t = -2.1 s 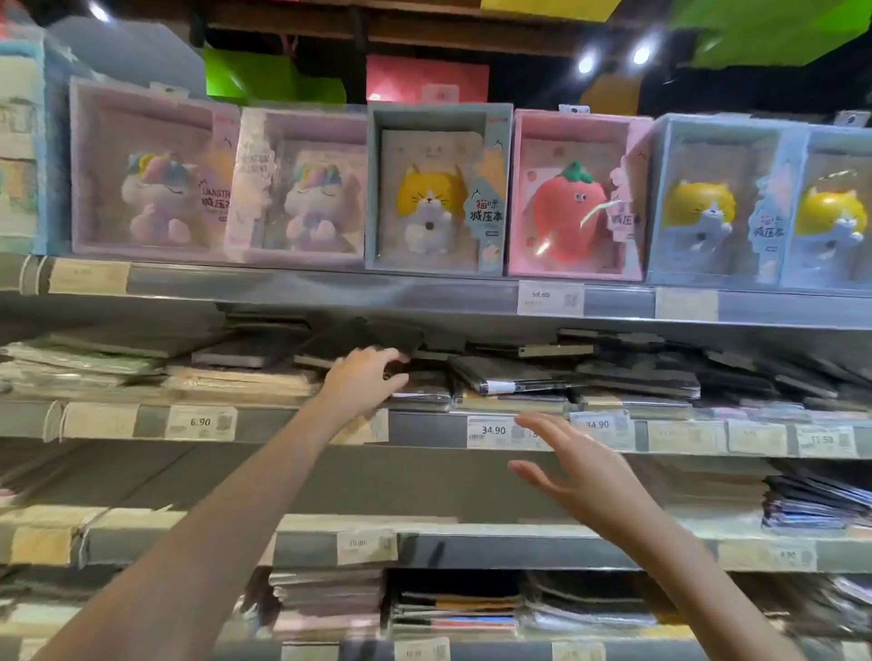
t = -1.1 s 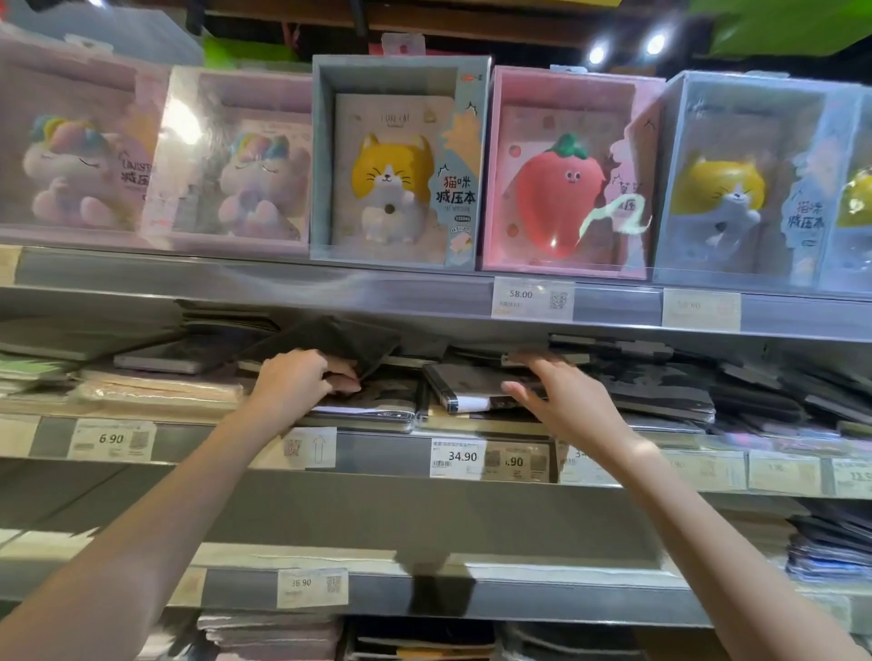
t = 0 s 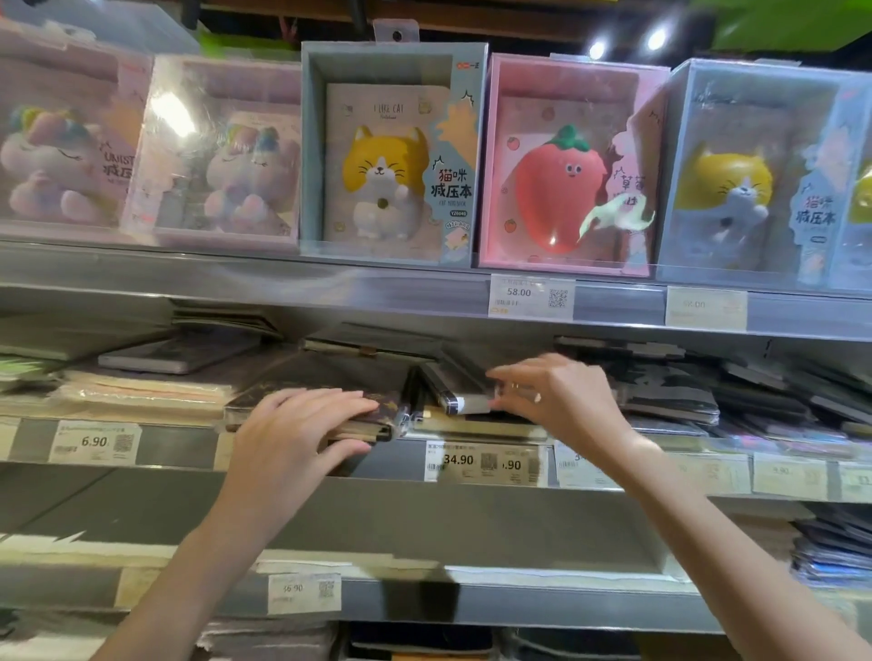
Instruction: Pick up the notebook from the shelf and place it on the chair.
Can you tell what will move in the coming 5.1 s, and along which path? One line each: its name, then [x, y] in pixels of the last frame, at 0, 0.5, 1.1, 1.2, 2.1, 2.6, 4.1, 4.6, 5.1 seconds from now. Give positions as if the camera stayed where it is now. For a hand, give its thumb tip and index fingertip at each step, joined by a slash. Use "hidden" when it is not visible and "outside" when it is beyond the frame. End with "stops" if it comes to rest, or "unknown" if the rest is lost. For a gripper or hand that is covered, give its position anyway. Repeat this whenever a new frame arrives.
brown monogram notebook: [324, 395] [298, 411] hidden hidden hidden outside outside outside outside
dark notebook with yellow band: [474, 372] [495, 385] [497, 501] [498, 563] outside outside outside outside hidden
left hand: [369, 445]/[371, 407] [320, 479]/[355, 423] [248, 576]/[285, 523] [226, 658]/[267, 588] outside outside outside outside outside
right hand: [486, 395]/[487, 365] [530, 436]/[515, 389] [548, 567]/[537, 494] [566, 626]/[557, 539] outside outside outside outside outside

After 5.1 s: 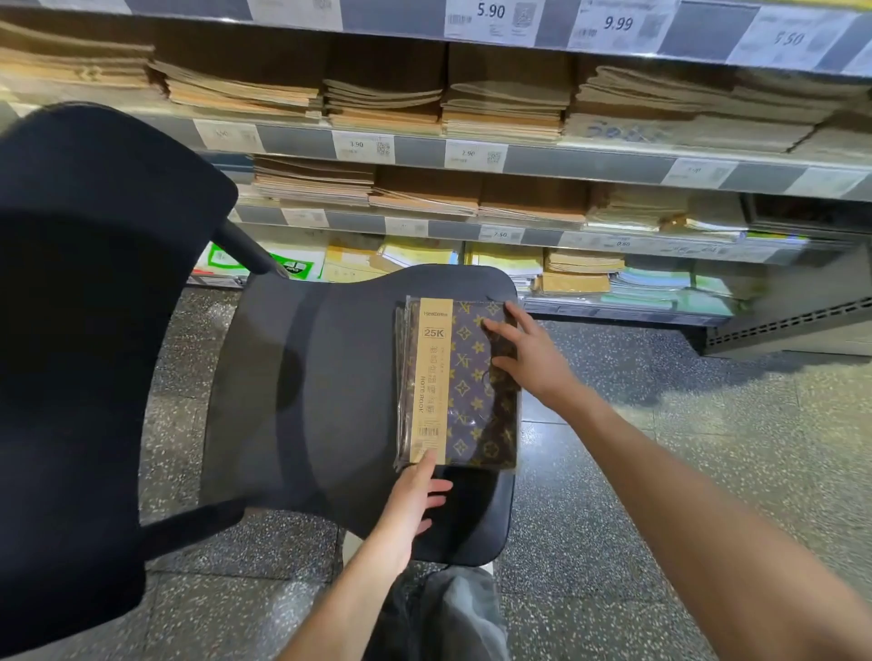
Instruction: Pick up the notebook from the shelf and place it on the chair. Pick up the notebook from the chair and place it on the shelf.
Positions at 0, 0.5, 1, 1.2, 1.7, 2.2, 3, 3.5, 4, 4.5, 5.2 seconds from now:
brown monogram notebook: [461, 384] [472, 399] hidden hidden hidden hidden hidden hidden hidden hidden hidden
left hand: [430, 448]/[438, 457] [448, 441]/[461, 437] [533, 354]/[535, 335] [665, 239]/[627, 211] unknown
right hand: [497, 356]/[486, 318] [512, 372]/[514, 336] [617, 319]/[621, 257] [788, 219]/[782, 118] unknown

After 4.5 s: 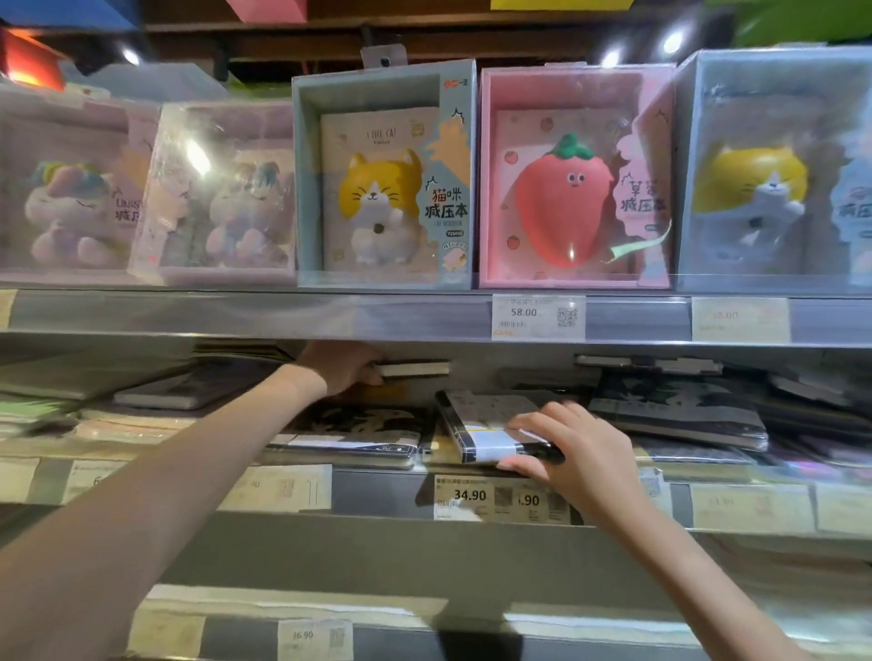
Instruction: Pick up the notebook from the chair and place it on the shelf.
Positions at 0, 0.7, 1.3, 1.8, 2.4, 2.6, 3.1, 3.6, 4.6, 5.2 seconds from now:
checkered notebook with tan clasp: [388, 367] [373, 416] [385, 477] outside outside outside outside outside outside outside
green and black cartoon notebook: [501, 425] [508, 455] [554, 590] outside outside outside outside outside outside outside
left hand: [384, 375]/[388, 359] [329, 456]/[347, 398] [272, 522]/[302, 468] outside outside outside outside outside outside outside
right hand: [497, 446]/[513, 433] [568, 499]/[533, 463] [598, 635]/[563, 594] outside outside outside outside outside outside outside

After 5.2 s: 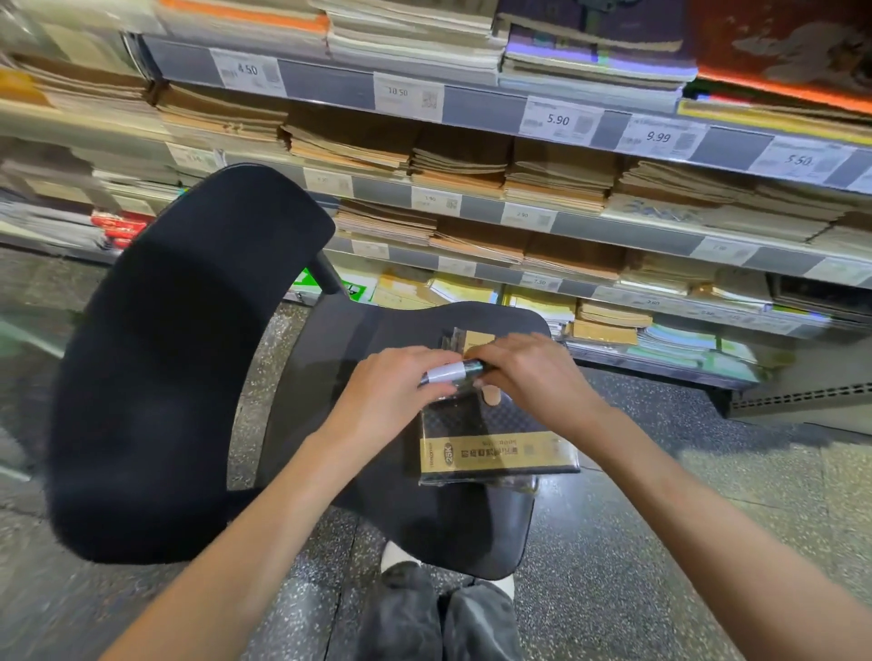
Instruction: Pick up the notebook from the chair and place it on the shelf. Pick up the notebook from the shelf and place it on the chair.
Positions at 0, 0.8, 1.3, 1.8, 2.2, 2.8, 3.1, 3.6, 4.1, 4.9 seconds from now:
checkered notebook with tan clasp: [496, 436] [485, 422] [488, 421] [494, 410] [497, 400] [505, 404] [513, 420] [513, 420] [513, 420] hidden
green and black cartoon notebook: [456, 372] [358, 388] [364, 396] [373, 401] [373, 401] [373, 401] [373, 401] [373, 401] [373, 401] hidden
left hand: [454, 375]/[463, 343] [312, 424]/[311, 419] [352, 413]/[346, 400] [429, 384]/[429, 374] [462, 403]/[437, 383] [470, 407]/[463, 372] [489, 404]/[498, 369] [563, 315]/[577, 273] [810, 11]/outside unknown
right hand: [479, 376]/[467, 352] [513, 428]/[522, 375] [519, 421]/[543, 366] [538, 437]/[566, 406] [531, 443]/[557, 417] [522, 456]/[547, 442] [552, 435]/[569, 413] [657, 363]/[682, 321] outside unknown

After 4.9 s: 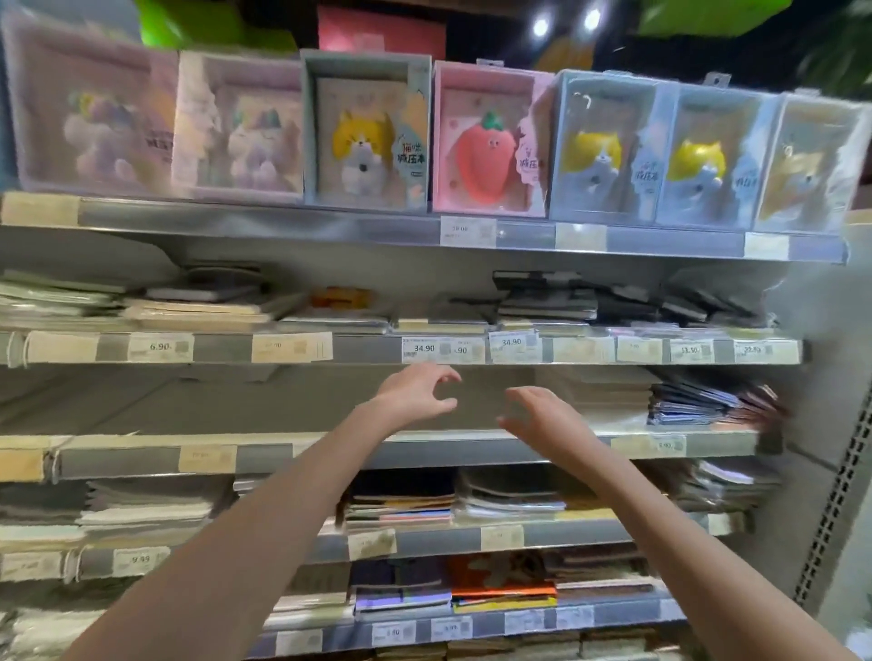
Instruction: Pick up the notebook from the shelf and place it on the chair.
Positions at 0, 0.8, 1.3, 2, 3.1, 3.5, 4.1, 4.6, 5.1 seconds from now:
checkered notebook with tan clasp: [440, 322] [440, 322] [450, 325] [455, 314] [422, 287] [403, 353] [359, 638] outside outside
green and black cartoon notebook: [537, 279] [530, 277] [511, 287] [546, 302] [537, 298] [542, 367] [474, 639] outside outside
left hand: [457, 397]/[462, 375] [477, 314]/[460, 318] [471, 316]/[464, 321] [468, 301]/[472, 299] [412, 283]/[434, 259] [374, 326]/[388, 299] [347, 626]/[363, 584] outside outside
right hand: [497, 415]/[502, 384] [531, 278]/[540, 264] [543, 281]/[531, 267] [565, 329]/[556, 310] [567, 306]/[566, 287] [577, 380]/[577, 352] [504, 655]/[501, 622] outside outside

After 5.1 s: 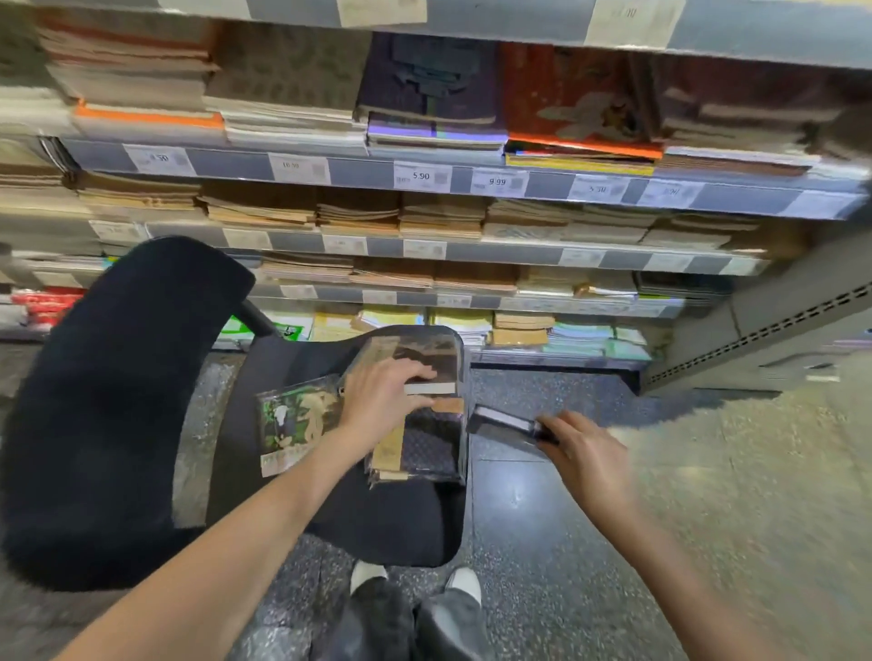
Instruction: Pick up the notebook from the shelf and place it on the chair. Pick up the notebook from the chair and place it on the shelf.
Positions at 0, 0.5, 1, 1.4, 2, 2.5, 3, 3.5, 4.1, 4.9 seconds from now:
checkered notebook with tan clasp: [409, 368] [421, 406] [384, 391] [384, 391] [384, 391] [384, 391] [384, 391] [384, 391] hidden hidden
green and black cartoon notebook: [511, 428] [533, 425] [448, 409] [351, 431] [297, 422] [299, 419] [292, 432] [292, 432] hidden hidden
left hand: [437, 389]/[435, 361] [459, 443]/[455, 412] [423, 428]/[378, 384] [315, 449]/[281, 408] [266, 430]/[244, 405] [288, 440]/[292, 410] [319, 411]/[325, 378] [383, 258]/[388, 201] outside unknown
right hand: [539, 451]/[539, 427] [561, 429]/[562, 409] [479, 399]/[477, 385] [386, 426]/[394, 392] [414, 498]/[403, 439] [406, 448]/[389, 412] [407, 402]/[408, 373] [480, 259]/[496, 213] outside unknown

